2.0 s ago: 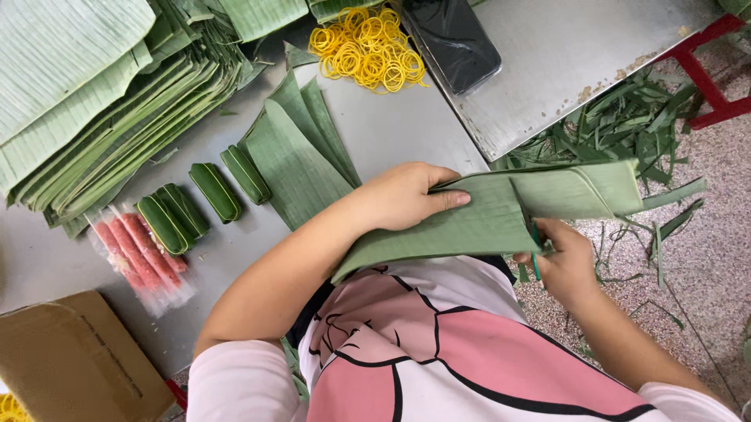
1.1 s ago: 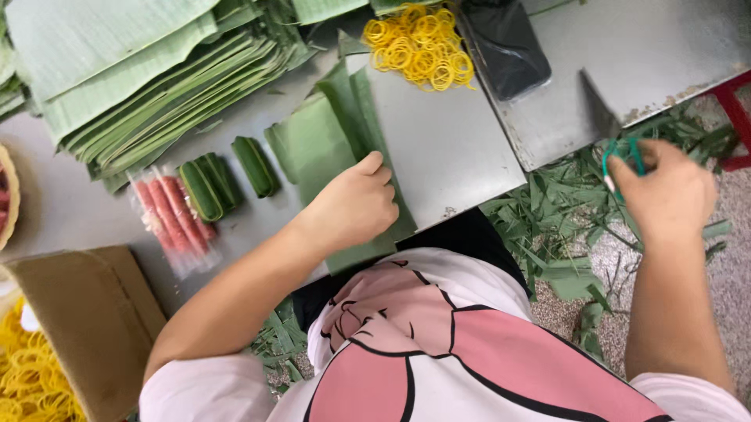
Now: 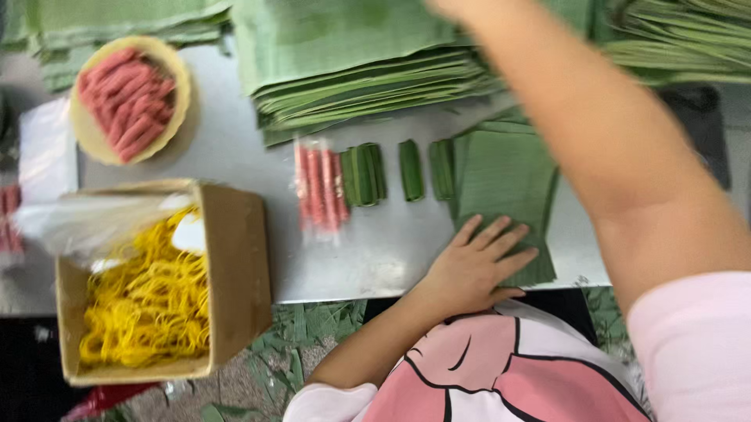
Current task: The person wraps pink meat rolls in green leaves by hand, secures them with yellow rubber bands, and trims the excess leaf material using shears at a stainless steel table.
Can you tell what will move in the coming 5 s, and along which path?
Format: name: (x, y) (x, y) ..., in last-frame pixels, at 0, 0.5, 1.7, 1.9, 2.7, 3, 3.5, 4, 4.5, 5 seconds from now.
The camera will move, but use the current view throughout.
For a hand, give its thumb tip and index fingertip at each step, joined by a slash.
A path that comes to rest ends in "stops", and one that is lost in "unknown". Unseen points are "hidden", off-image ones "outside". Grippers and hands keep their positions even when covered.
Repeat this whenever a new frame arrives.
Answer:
banana leaf wrapper: hidden (580, 57) (486, 183) (480, 271) (578, 207) (523, 198) (527, 202) stops
plastic-wrapped pink meat roll: (303, 185) (303, 185) (303, 185) (303, 185) (303, 185) (323, 161) (362, 168) (513, 237) (529, 244) hidden
left hand: (515, 296)/(532, 251) (534, 247)/(507, 173) (466, 233)/(483, 224) (452, 207)/(486, 217) (365, 183)/(365, 171) (327, 163)/(313, 159) (369, 191)/(346, 158) (479, 226)/(479, 220) (503, 236)/(493, 238) (513, 225)/(517, 216)
right hand: (432, 43)/(440, 23) (626, 49)/(619, 28) (501, 180)/(487, 146) (497, 306)/(469, 271) (625, 242)/(635, 230) (512, 260)/(497, 239) (508, 268)/(501, 233) (541, 256)/(530, 250) (543, 249)/(556, 249) (540, 245)/(539, 229)

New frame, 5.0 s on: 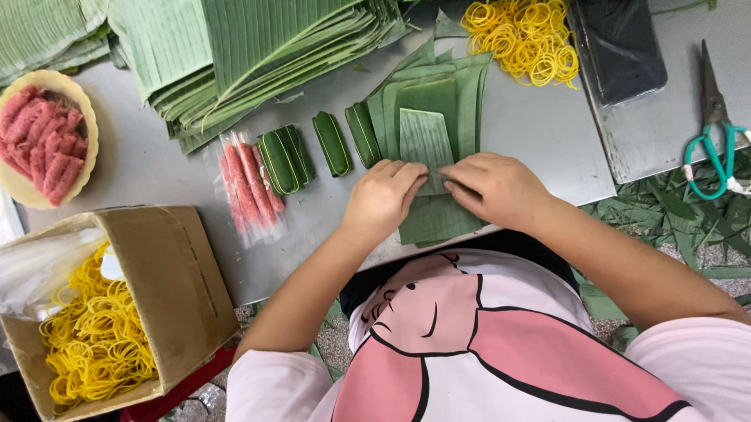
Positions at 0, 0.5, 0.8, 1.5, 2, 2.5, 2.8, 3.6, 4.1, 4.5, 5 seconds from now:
banana leaf wrapper: (427, 158) (431, 160) (431, 151) (426, 154) (436, 166) (432, 169) (435, 161) (428, 125) (428, 174) (432, 211) (425, 198)
left hand: (423, 181)/(423, 171) (429, 185)/(424, 171) (428, 188)/(430, 170) (434, 245)/(430, 225) (426, 177)/(420, 171) (422, 184)/(420, 165) (424, 181)/(422, 166) (420, 151)/(414, 116) (428, 184)/(431, 147) (439, 215)/(442, 183) (433, 241)/(422, 159)
right hand: (451, 193)/(444, 178) (450, 184)/(447, 168) (449, 181)/(445, 157) (445, 180)/(439, 161) (448, 186)/(453, 163) (443, 185)/(440, 161) (443, 181)/(436, 159) (455, 149)/(441, 123) (452, 177)/(440, 138) (446, 247)/(429, 198) (436, 237)/(420, 184)

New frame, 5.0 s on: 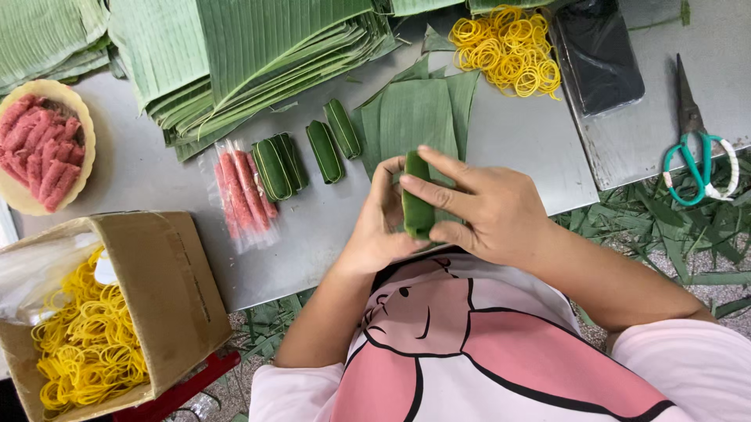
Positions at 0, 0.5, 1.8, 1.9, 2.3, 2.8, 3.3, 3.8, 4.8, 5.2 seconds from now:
banana leaf wrapper: (417, 197) (435, 232) (458, 248) (458, 239) (433, 207) (426, 208) (409, 200) (416, 195) (390, 190) (326, 172)
yellow rubber band: hidden hidden hidden hidden hidden hidden (530, 39) (439, 161) (385, 198) (380, 201)
left hand: (425, 239)/(414, 162) (431, 239)/(448, 183) (456, 273)/(445, 205) (460, 269)/(440, 192) (446, 245)/(415, 166) (437, 244)/(407, 166) (423, 244)/(389, 158) (428, 247)/(409, 151) (404, 235)/(384, 146) (353, 197)/(324, 140)
right hand: (428, 236)/(411, 184) (429, 244)/(417, 224) (450, 214)/(459, 216) (448, 198)/(453, 208) (527, 66)/(528, 49) (526, 58)/(523, 48) (551, 48)/(545, 36) (449, 160)/(437, 157) (417, 241)/(419, 232) (436, 266)/(414, 250)

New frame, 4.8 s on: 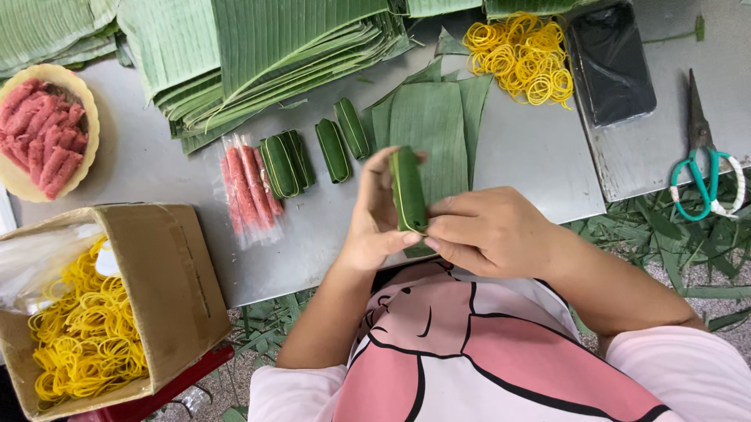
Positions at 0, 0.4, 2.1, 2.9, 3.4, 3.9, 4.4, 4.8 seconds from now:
banana leaf wrapper: (407, 191) (341, 170) (315, 169) hidden hidden hidden (313, 168) (313, 168)
large banana leaf: (285, 35) (285, 35) (248, 46) (322, 111) (203, 132) (290, 129) (203, 189) (409, 121)
torn banana leaf piece: hidden hidden hidden hidden (547, 27) (447, 11) stops
yellow rubber band: (401, 199) (394, 202) hidden hidden hidden hidden (313, 169) (313, 169)
left hand: (419, 238)/(399, 146) (368, 197)/(336, 136) (330, 202)/(314, 158) (269, 135)/(271, 118) (198, 152)/(204, 131) (295, 159)/(290, 139) (211, 185)/(243, 174) (390, 175)/(365, 122)
right hand: (431, 244)/(433, 235) (448, 269)/(424, 253) (302, 33)/(293, 10) (426, 160)/(429, 173) (517, 36)/(498, 70) (406, 61)/(384, 67) (496, 67)/(491, 72) (415, 188)/(415, 169)

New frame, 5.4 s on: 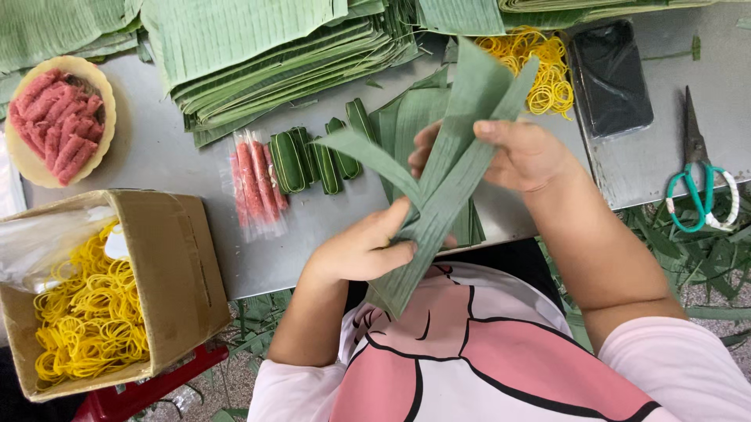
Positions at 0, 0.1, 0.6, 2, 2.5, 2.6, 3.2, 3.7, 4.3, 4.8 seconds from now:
large banana leaf: (446, 188) (446, 183) (424, 206) (424, 160) (425, 162) (424, 160) (423, 161) (433, 161) stops
plastic-wrapped pink meat roll: (239, 190) (239, 190) (239, 190) (239, 190) (234, 163) (234, 165) (220, 165) (418, 191) (438, 194) hidden
left hand: (411, 246)/(439, 200) (411, 238)/(435, 212) (371, 167)/(402, 153) (383, 228)/(379, 212) (236, 174)/(232, 172) (237, 177)/(232, 175) (260, 187)/(234, 154) (407, 194)/(410, 179) (414, 201)/(406, 204) (433, 197)/(432, 180)
right hand: (478, 128)/(429, 134) (466, 128)/(431, 124) (448, 272)/(404, 228) (431, 221)/(407, 195) (428, 226)/(409, 198) (428, 225)/(407, 198) (417, 227)/(411, 191) (450, 206)/(440, 191) (461, 195)/(478, 200) (448, 197)/(446, 182)

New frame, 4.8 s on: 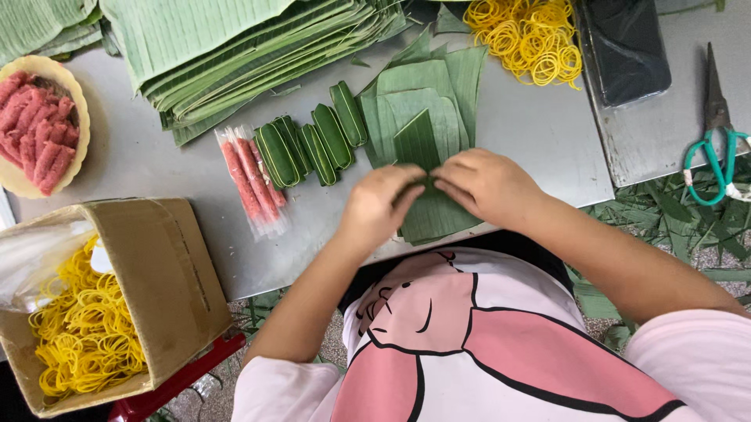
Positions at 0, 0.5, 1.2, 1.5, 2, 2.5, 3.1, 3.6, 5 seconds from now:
large banana leaf: (422, 158) (425, 162) (424, 138) (420, 164) (433, 167) (429, 176) (424, 156) (422, 127) (436, 202)
left hand: (424, 193)/(422, 176) (420, 185)/(417, 169) (421, 177)/(424, 157) (428, 248)/(430, 220) (428, 175)/(422, 168) (425, 194)/(424, 170) (417, 171)/(415, 149) (412, 141)/(411, 118) (434, 205)/(438, 162)
right hand: (440, 193)/(436, 177) (440, 186)/(438, 168) (440, 162)/(431, 138) (440, 181)/(434, 158) (446, 182)/(442, 163) (441, 193)/(439, 168) (434, 170)/(433, 148) (438, 142)/(430, 119) (449, 245)/(443, 177)

